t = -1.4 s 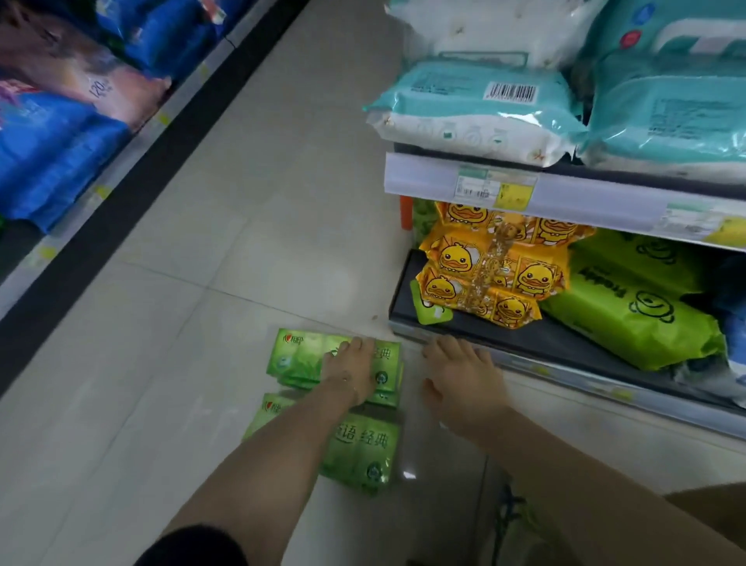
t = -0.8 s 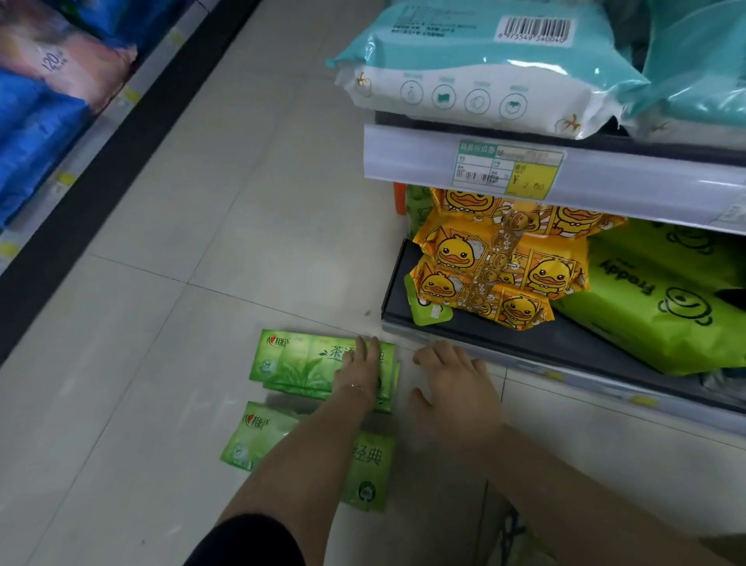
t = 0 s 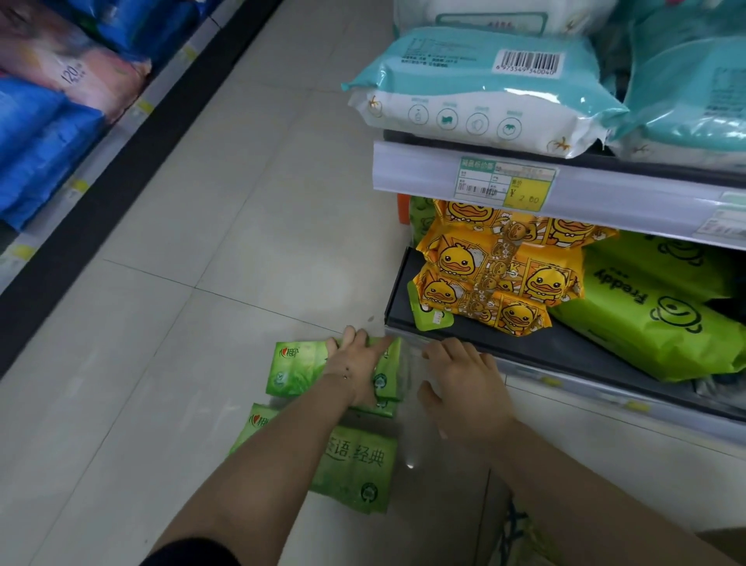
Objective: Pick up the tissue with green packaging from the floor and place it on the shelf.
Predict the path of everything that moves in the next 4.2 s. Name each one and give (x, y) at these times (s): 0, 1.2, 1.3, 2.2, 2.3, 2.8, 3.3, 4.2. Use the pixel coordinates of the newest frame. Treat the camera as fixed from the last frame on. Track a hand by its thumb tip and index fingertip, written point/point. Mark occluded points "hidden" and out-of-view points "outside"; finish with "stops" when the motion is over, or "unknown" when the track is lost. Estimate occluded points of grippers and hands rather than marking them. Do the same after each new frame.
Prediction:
green tissue pack: (333, 368) (323, 339) (328, 310) hidden hidden hidden hidden hidden
left hand: (375, 402)/(390, 330) (392, 360)/(380, 182) (376, 372)/(361, 175) unknown
right hand: (427, 394)/(429, 372) (468, 361)/(427, 296) (474, 338)/(448, 261) unknown

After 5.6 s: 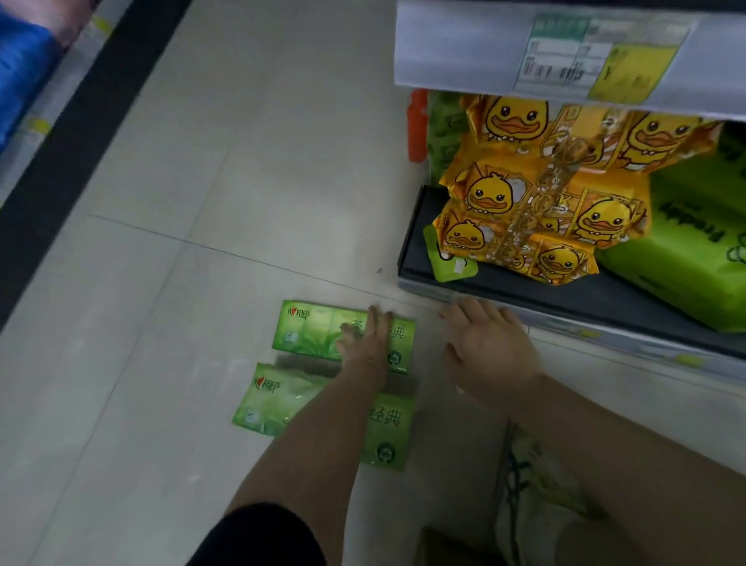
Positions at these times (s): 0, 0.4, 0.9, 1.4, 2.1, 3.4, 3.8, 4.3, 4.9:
green tissue pack: (344, 335) (344, 335) (345, 329) (329, 321) (324, 372) hidden hidden hidden hidden
left hand: (368, 366)/(384, 309) (372, 359)/(387, 310) (373, 362)/(384, 302) (376, 360)/(379, 282) (421, 320)/(410, 222) unknown
right hand: (456, 357)/(452, 332) (449, 345)/(447, 323) (448, 337)/(443, 313) (462, 348)/(456, 317) (528, 356)/(475, 246) unknown

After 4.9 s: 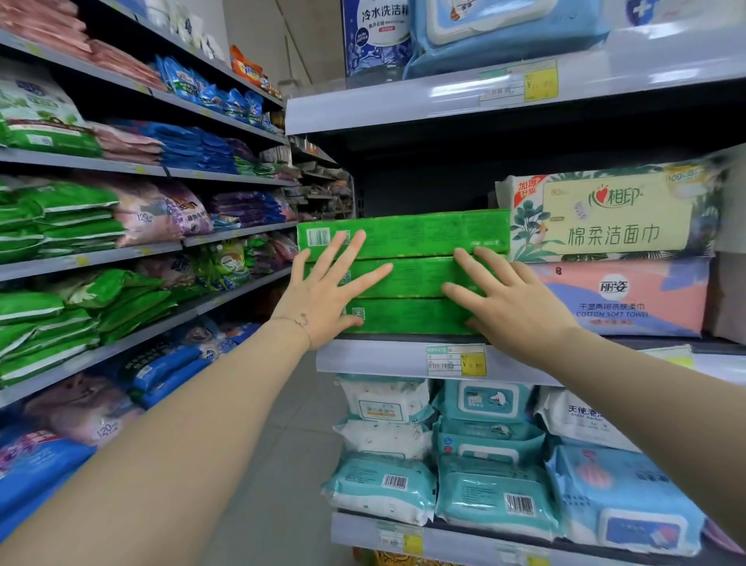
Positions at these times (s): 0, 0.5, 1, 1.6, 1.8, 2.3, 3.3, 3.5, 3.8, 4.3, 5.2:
left hand: (365, 317)/(387, 258) (360, 300)/(398, 251) (356, 396)/(361, 364) outside outside outside outside outside outside outside outside/(327, 544)
right hand: (486, 335)/(462, 293) (472, 304)/(445, 265) (443, 404)/(430, 371) outside outside outside outside outside outside outside outside

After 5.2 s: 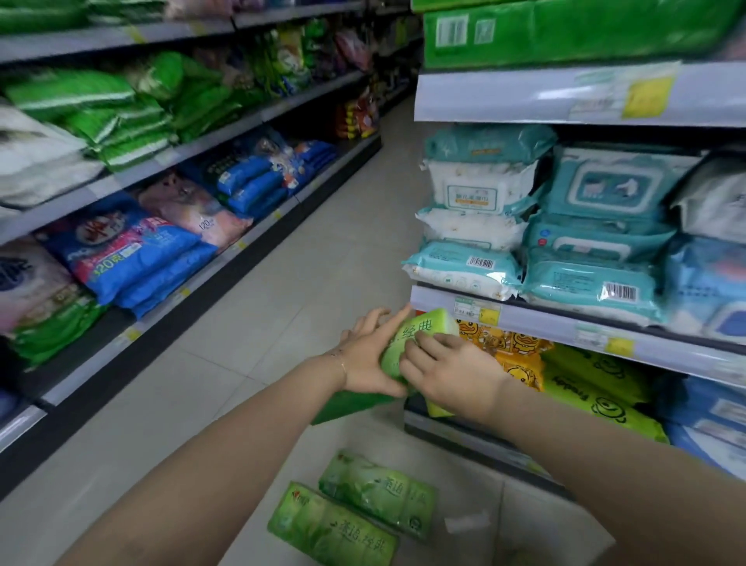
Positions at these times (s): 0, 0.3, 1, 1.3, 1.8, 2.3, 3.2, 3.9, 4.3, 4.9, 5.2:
green tissue pack: (382, 368) (391, 291) (460, 131) (500, 17) (560, 7) (571, 18) (581, 19) stops
left hand: (407, 392)/(411, 303) (393, 351)/(386, 261) (354, 185)/(423, 110) (373, 98)/(428, 13) (487, 63)/(484, 29) (531, 29)/(514, 37) (428, 243)/(441, 222) (384, 416)/(398, 391) (362, 508)/(379, 479) (361, 563)/(382, 507) outside/(372, 528)
right hand: (424, 368)/(418, 364) (462, 313)/(450, 291) (594, 149)/(579, 75) (638, 51)/outside (660, 61)/outside (683, 37)/(685, 26) (503, 256)/(500, 245) (431, 429)/(430, 419) (404, 468)/(403, 448) (409, 484)/(412, 465) (410, 490)/(413, 472)

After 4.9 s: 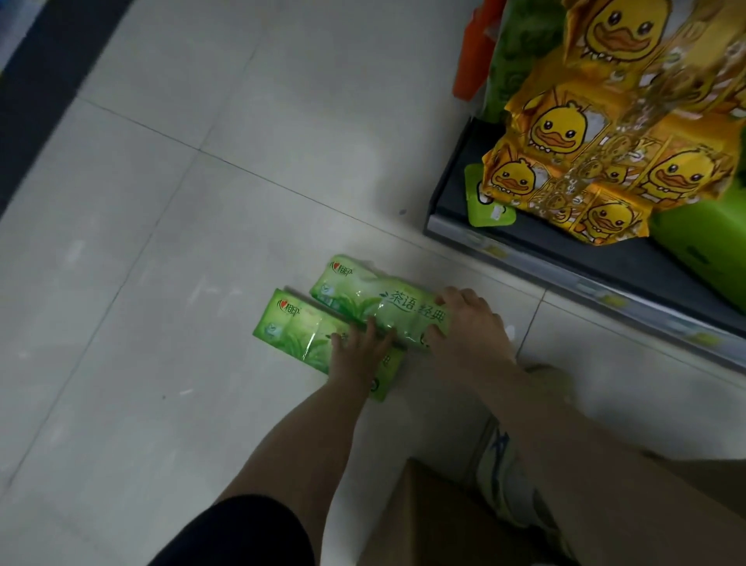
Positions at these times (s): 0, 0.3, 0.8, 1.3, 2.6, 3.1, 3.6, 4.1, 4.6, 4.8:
green tissue pack: (329, 344) (329, 344) (328, 345) (331, 324) hidden hidden hidden hidden hidden hidden
left hand: (362, 376)/(389, 323) (360, 410)/(376, 340) (358, 393)/(385, 323) (373, 368)/(381, 264) unknown
right hand: (430, 321)/(437, 294) (431, 327)/(436, 301) (428, 319)/(432, 294) (412, 329)/(408, 291) unknown

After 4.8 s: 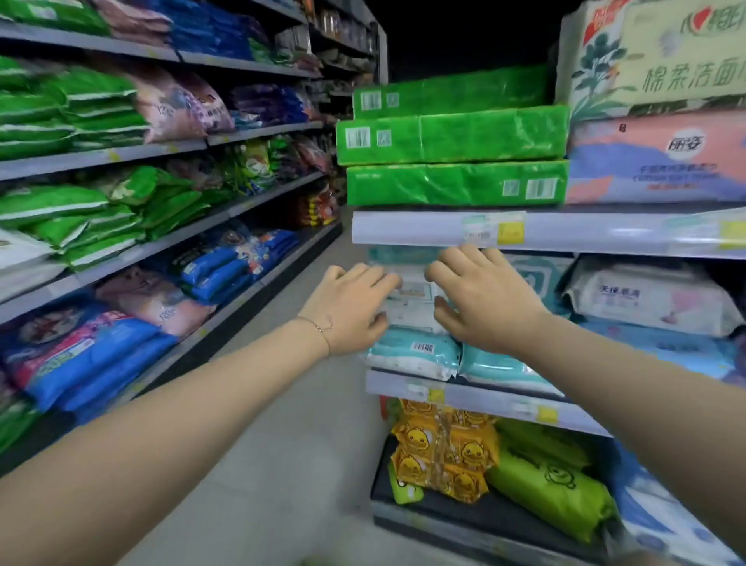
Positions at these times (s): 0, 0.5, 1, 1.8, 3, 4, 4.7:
wrinkled green tissue pack: outside outside outside outside (325, 511) (356, 301) (412, 87)
left hand: (384, 315)/(395, 285) (374, 465)/(382, 433) outside/(362, 555) outside (379, 519)/(371, 482) (283, 325)/(314, 268) (323, 127)/(319, 59)
right hand: (444, 299)/(448, 284) (404, 468)/(403, 447) (392, 542)/(391, 519) outside/(403, 552) (406, 564)/(382, 508) (436, 330)/(429, 279) (514, 107)/(500, 21)

